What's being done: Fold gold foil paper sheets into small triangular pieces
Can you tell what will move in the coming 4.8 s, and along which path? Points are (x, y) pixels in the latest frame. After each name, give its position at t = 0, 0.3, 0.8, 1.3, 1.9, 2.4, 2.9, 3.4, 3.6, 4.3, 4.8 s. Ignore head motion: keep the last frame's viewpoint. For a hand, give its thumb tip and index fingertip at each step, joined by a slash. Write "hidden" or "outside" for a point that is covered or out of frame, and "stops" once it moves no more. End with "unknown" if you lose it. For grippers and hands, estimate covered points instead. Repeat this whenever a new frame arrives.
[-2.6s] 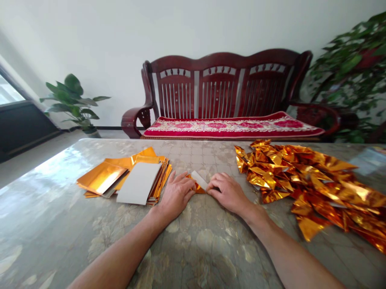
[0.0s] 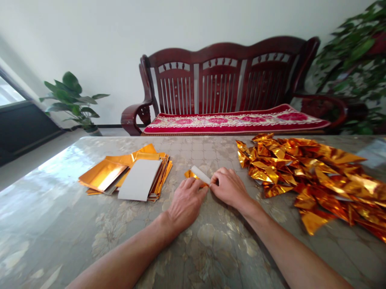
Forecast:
left hand: (203, 195)/(210, 191) (199, 194)/(207, 190) (198, 182)/(201, 182) (197, 182)/(197, 184) (197, 180)/(195, 184) (196, 180)/(192, 185) (198, 182)/(191, 181) (198, 182)/(191, 180) (198, 181)/(194, 182) (191, 182)/(194, 181) (189, 176)/(189, 166)
right hand: (214, 183)/(213, 185) (214, 183)/(213, 185) (210, 184)/(207, 178) (211, 184)/(209, 185) (212, 186)/(208, 185) (209, 182)/(210, 186) (209, 181)/(210, 185) (210, 182)/(210, 184) (211, 183)/(210, 182) (205, 187)/(200, 188) (204, 187)/(200, 188)

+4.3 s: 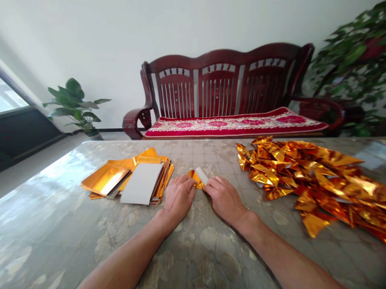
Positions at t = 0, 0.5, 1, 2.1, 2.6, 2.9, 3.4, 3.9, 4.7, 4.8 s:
small folded gold foil paper: (198, 178) (198, 178) (200, 179) (205, 185) (204, 188) stops
left hand: (192, 185)/(196, 184) (191, 179)/(190, 169) (197, 180)/(197, 185) (198, 185)/(198, 174) (197, 182)/(196, 182) (196, 184)/(195, 186) (197, 183)/(195, 186) (197, 184)/(195, 188) (200, 188)/(196, 183) (200, 190)/(194, 186)
right hand: (206, 190)/(202, 192) (206, 190)/(202, 191) (208, 190)/(205, 193) (210, 188)/(211, 178) (213, 187)/(213, 184) (213, 185)/(212, 185) (214, 182)/(212, 184) (213, 182)/(213, 186) (211, 184)/(213, 184) (211, 186)/(213, 185)

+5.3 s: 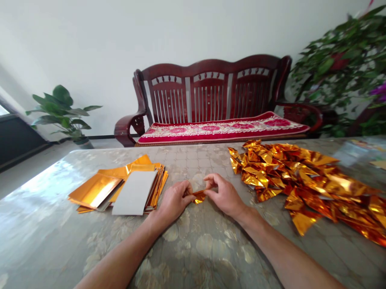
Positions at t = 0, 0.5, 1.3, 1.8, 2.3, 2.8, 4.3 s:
small folded gold foil paper: (199, 196) (197, 191) (197, 189) (197, 191) (196, 205) (201, 206) (198, 207)
left hand: (193, 196)/(190, 196) (198, 190)/(198, 196) (198, 195)/(202, 189) (197, 192)/(200, 180) (196, 188)/(194, 193) (196, 188)/(198, 193) (193, 188)/(195, 193)
right hand: (208, 190)/(204, 180) (201, 190)/(200, 181) (205, 184)/(201, 183) (201, 192)/(196, 188) (199, 195)/(198, 184) (202, 188)/(200, 189) (200, 192)/(200, 196)

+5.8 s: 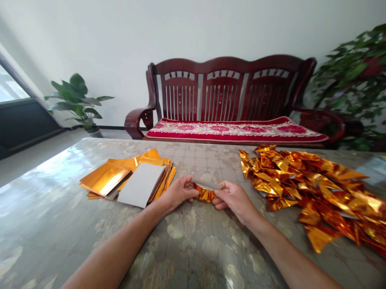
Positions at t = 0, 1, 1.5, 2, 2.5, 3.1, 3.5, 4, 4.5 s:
small folded gold foil paper: (205, 194) (207, 198) (207, 198) (208, 198) (213, 199) (205, 190) stops
left hand: (202, 194)/(203, 185) (197, 192)/(198, 194) (196, 196)/(196, 200) (207, 202)/(201, 196) (214, 208)/(207, 202) (202, 183)/(203, 195) (201, 184)/(201, 182) (201, 182)/(201, 182) (195, 181)/(196, 182)
right hand: (213, 191)/(216, 191) (219, 193)/(216, 196) (217, 197)/(216, 199) (217, 192)/(220, 195) (217, 195)/(215, 189) (212, 191)/(213, 189) (213, 191)/(214, 196) (214, 189)/(215, 195) (217, 190)/(215, 180)

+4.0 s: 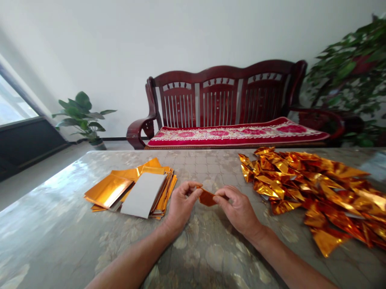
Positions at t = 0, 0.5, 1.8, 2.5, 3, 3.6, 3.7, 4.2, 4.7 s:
small folded gold foil paper: (207, 197) (206, 196) (210, 206) (212, 208) (211, 207) (210, 205) (210, 205) (210, 207) (209, 208)
left hand: (201, 189)/(201, 189) (196, 188)/(197, 189) (215, 197)/(210, 206) (210, 200)/(209, 207) (211, 199)/(209, 205) (209, 198)/(207, 204) (209, 199)/(207, 204) (213, 197)/(206, 204) (215, 197)/(212, 200)
right hand: (215, 196)/(216, 201) (218, 196)/(216, 186) (216, 192)/(210, 193) (215, 192)/(213, 198) (218, 190)/(217, 203) (216, 192)/(212, 192) (216, 192)/(212, 193) (220, 191)/(214, 194) (216, 193)/(214, 196)

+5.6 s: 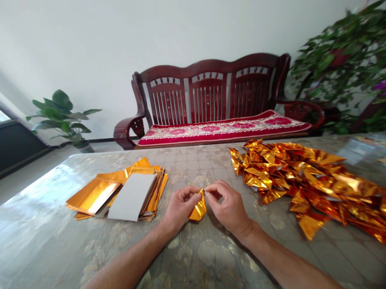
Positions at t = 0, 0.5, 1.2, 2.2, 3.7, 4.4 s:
left hand: (205, 195)/(204, 195) (203, 194)/(202, 195) (198, 194)/(199, 196) stops
right hand: (209, 192)/(206, 194) (205, 188)/(206, 193) (202, 193)/(203, 194) (204, 193)/(202, 194) (201, 196)/(202, 195) (199, 196)/(202, 195)

